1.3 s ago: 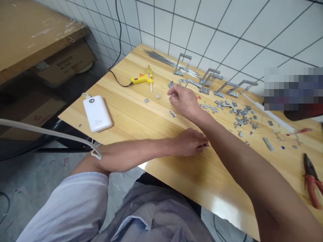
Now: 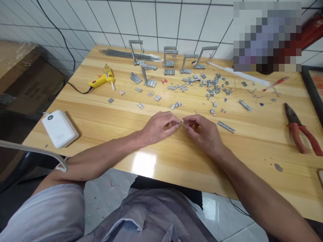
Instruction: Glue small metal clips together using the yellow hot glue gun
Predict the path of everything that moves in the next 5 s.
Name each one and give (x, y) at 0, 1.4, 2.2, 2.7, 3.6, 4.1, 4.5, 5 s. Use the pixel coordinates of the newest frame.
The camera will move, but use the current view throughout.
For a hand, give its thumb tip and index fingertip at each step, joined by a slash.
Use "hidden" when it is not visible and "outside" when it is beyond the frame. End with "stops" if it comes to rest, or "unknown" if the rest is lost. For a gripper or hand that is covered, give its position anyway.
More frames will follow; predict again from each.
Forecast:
small grey metal clip: (181, 122) (182, 126) (182, 127) (183, 129) (180, 130) (180, 132) stops
small grey metal clip: (184, 122) (184, 127) (184, 128) (184, 129) (182, 130) (182, 132) stops
left hand: (180, 125)/(179, 125) (180, 127)/(179, 127) (181, 129)/(177, 130) (182, 131)/(181, 130) (178, 132)/(179, 133) (180, 135)/(177, 137) stops
right hand: (185, 126)/(183, 122) (184, 130)/(184, 126) (182, 131)/(183, 129) (184, 131)/(186, 133) (181, 132)/(183, 134) (181, 133)/(184, 136) (182, 136)/(183, 138) (182, 136)/(185, 138)

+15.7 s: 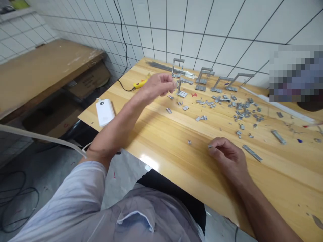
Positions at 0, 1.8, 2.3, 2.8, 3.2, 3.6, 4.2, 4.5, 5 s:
small grey metal clip: (209, 146) (204, 147) (204, 148) stops
left hand: (172, 90)/(172, 89) (150, 91)/(154, 91) (142, 94)/(144, 95) (151, 97)/(152, 99) (151, 96)/(152, 98) (153, 96)/(154, 97) (154, 96)/(157, 97) (150, 91)/(154, 92) (143, 86)/(144, 81)
right hand: (209, 148)/(210, 149) (204, 148)/(206, 151) (204, 148)/(205, 152) (204, 149)/(204, 153) (203, 149)/(203, 153) stops

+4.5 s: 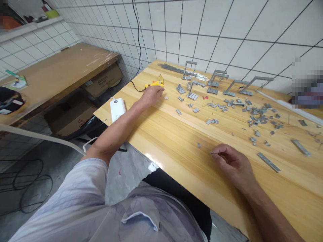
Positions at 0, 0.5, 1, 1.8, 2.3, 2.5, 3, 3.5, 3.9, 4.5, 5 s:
yellow hot glue gun: (156, 83) (157, 84) (155, 84) (161, 110) (161, 108) (160, 107) (161, 109) stops
left hand: (161, 92)/(165, 93) (154, 87)/(155, 83) (149, 90)/(154, 83) (154, 114)/(158, 104) (154, 112)/(158, 104) (153, 111)/(158, 102) (153, 113)/(158, 104) (153, 114)/(159, 104) (155, 116)/(159, 106) stops

